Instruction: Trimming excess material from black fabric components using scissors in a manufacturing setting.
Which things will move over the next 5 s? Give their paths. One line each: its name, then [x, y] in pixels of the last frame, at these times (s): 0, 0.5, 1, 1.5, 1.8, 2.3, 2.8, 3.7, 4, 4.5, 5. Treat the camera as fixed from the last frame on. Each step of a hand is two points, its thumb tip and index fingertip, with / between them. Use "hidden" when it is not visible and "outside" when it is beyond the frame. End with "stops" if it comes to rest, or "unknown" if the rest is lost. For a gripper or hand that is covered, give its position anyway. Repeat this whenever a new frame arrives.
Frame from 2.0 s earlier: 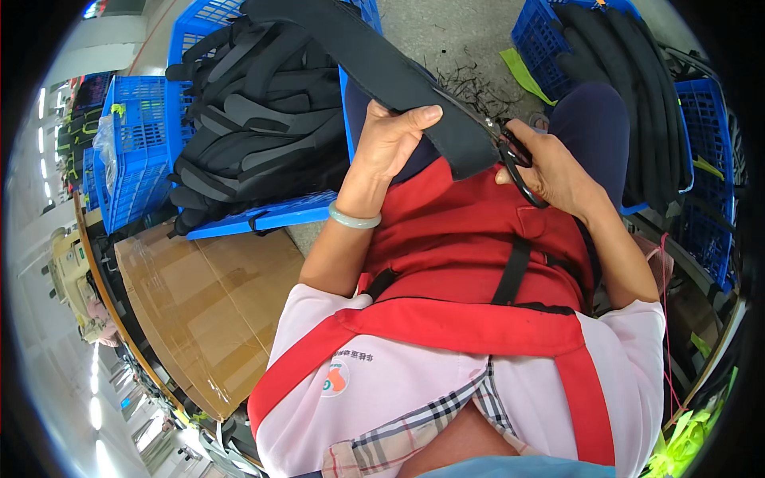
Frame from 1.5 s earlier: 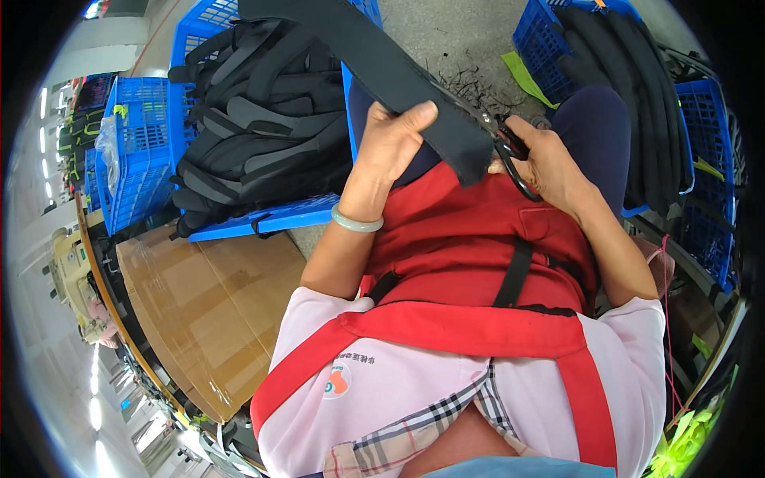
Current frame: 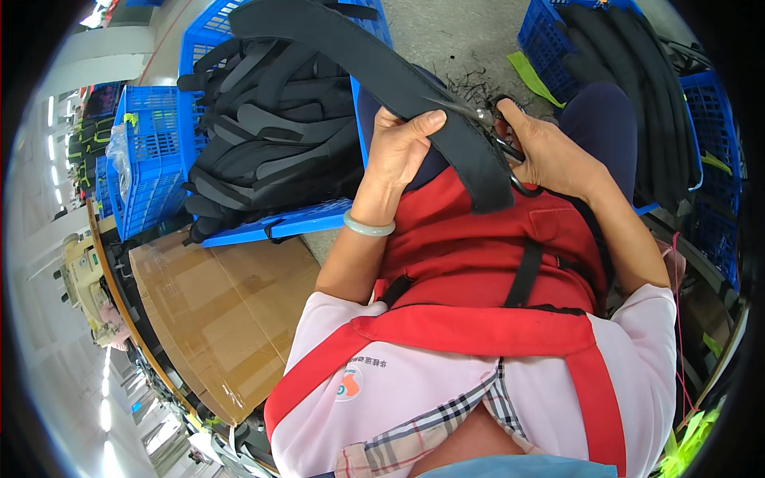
black-handled scissors: [488, 119] [494, 123] [491, 118] [487, 120] [488, 122] [489, 114] [482, 110] [478, 109] [488, 118] [480, 113] [488, 89]
left hand: [439, 116]/[431, 101] [438, 118]/[429, 102] [425, 99]/[417, 86] [433, 109]/[423, 92] [439, 115]/[427, 99] [421, 95]/[415, 82] [428, 105]/[425, 86] [422, 94]/[412, 82] [418, 93]/[411, 79] [426, 101]/[417, 87] [408, 73]/[402, 64]
right hand: [505, 162]/[503, 122] [511, 156]/[510, 121] [502, 157]/[505, 126] [506, 169]/[506, 123] [505, 163]/[506, 124] [504, 149]/[507, 125] [497, 147]/[496, 118] [504, 160]/[497, 114] [513, 166]/[507, 124] [502, 149]/[497, 121] [506, 121]/[510, 100]

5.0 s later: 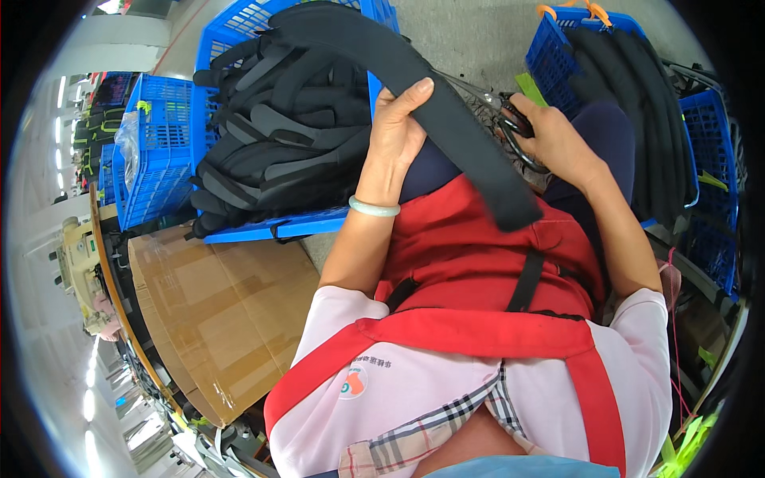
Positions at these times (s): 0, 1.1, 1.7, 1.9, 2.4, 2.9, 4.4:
black-handled scissors: [497, 105] [497, 120] [489, 120] stops
left hand: [427, 84]/[422, 76] [439, 96]/[431, 86] [424, 93]/[412, 80] [426, 95]/[416, 84] [426, 100]/[418, 85] [430, 100]/[422, 88] [438, 95]/[426, 81]
right hand: [513, 135]/[517, 116] [486, 155]/[510, 136] [479, 153]/[503, 135] stops

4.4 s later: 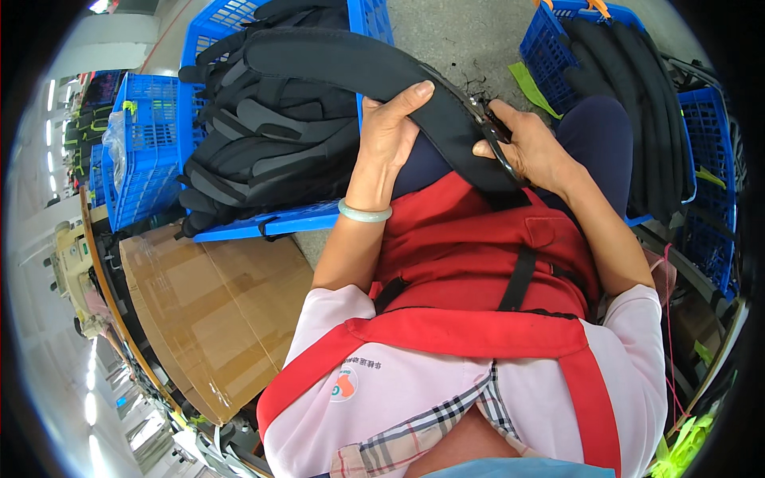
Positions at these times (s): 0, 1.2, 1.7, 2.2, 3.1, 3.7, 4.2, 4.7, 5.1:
black padded shoulder strap: [404, 76] [409, 82] [403, 69] [409, 72] [418, 53] hidden [404, 197] [418, 158] [389, 111]
black-handled scissors: [483, 117] [497, 107] [500, 94] [499, 96] [508, 78] hidden [540, 96] [567, 92] [553, 111]
left hand: [427, 87]/[415, 73] [437, 94]/[430, 76] [426, 79]/[416, 61] [432, 82]/[422, 65] [445, 67]/[440, 49] unknown
right hand: [469, 153]/[494, 132] [488, 154]/[514, 129] [490, 144]/[518, 117] [491, 148]/[516, 119] [501, 134]/[522, 102] unknown

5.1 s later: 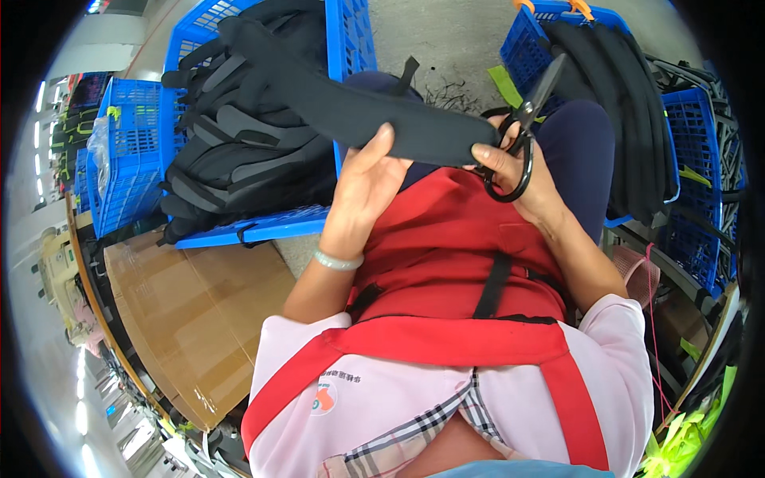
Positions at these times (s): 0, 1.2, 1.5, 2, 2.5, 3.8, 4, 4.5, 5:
black padded shoulder strap: [359, 119] [341, 92] [351, 96] [334, 99] [338, 103] [367, 180] [365, 177] [360, 185] [364, 198]
black-handled scissors: [525, 115] [491, 171] [490, 166] [488, 169] [484, 161] [484, 159] [465, 152] [478, 160] [498, 167]
left hand: [397, 131]/[396, 106] [414, 135]/[403, 114] [424, 139]/[415, 115] [423, 139]/[411, 115] [413, 127]/[414, 111] [419, 129]/[421, 114] [411, 125]/[411, 111] [418, 136]/[417, 122] [443, 164]/[443, 142]
right hand: [480, 145]/[485, 130] [492, 228]/[506, 180] [481, 218]/[500, 179] [475, 223]/[495, 178] [465, 220]/[478, 172] [476, 219]/[493, 175] [456, 211]/[473, 164] [463, 209]/[491, 185] [487, 218]/[515, 189]

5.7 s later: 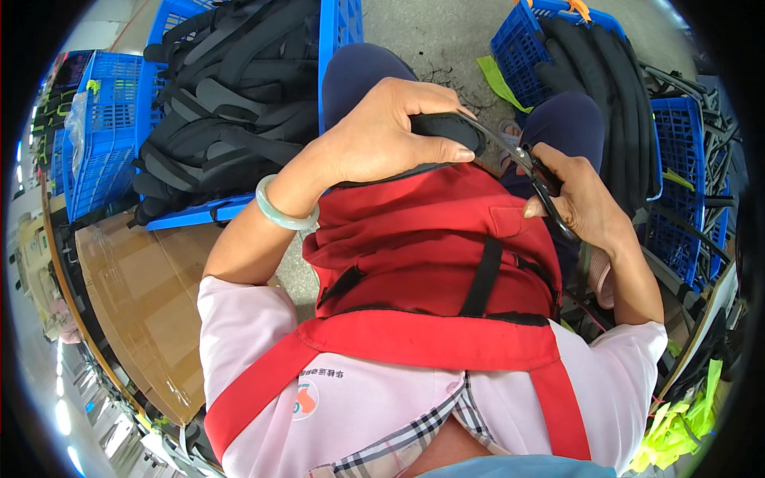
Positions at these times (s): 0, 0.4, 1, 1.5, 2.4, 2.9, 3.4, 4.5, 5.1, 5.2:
black padded shoulder strap: [359, 177] [348, 156] [344, 159] [352, 163] [332, 88] [343, 87] [341, 91] [348, 78] stops
black-handled scissors: [526, 163] [540, 167] [542, 172] [529, 165] [483, 185] [475, 173] [466, 172] [456, 155] stops
left hand: [466, 161]/[472, 140] [474, 173]/[470, 152] [475, 187]/[475, 165] [448, 197]/[467, 198] [425, 162]/[417, 135] [422, 156]/[416, 136] [422, 161]/[414, 135] [394, 125]/[389, 109] [394, 126]/[388, 101] [395, 128]/[391, 103]
right hand: [518, 215]/[540, 175] [534, 217]/[561, 178] [543, 222]/[575, 179] [526, 210]/[561, 179] [473, 240]/[496, 199] [468, 221]/[490, 193] [456, 220]/[475, 188] [456, 206]/[474, 164] [459, 209]/[480, 160] [460, 215]/[479, 162]

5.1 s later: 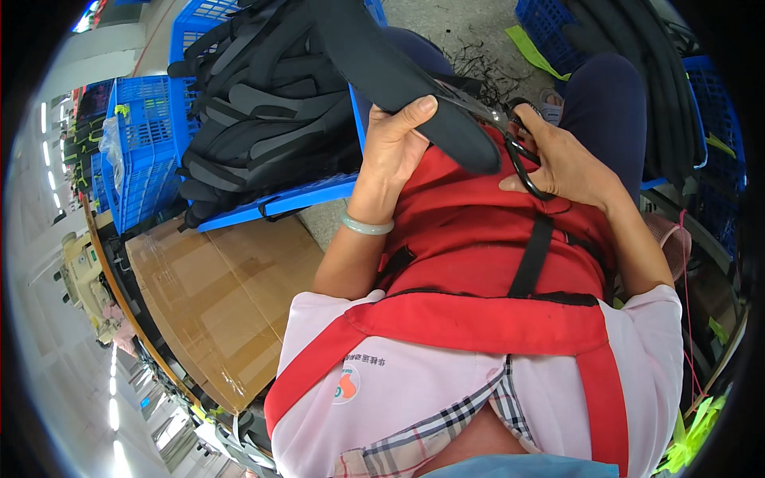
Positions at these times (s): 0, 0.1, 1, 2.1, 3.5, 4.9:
black padded shoulder strap: [368, 57] [368, 58] [371, 60] [393, 48] [435, 78] [619, 38]
black-handled scissors: [502, 122] [501, 126] [493, 126] [489, 122] [492, 83] [663, 80]
left hand: [427, 104]/[417, 79] [428, 105]/[420, 81] [439, 106]/[430, 90] [443, 96]/[437, 85] [439, 78]/[432, 51] [400, 62]/[406, 56]
right hand: [505, 184]/[521, 130] [507, 190]/[521, 133] [498, 161]/[512, 139] [491, 145]/[497, 127] [495, 107]/[506, 100] [651, 84]/[656, 83]

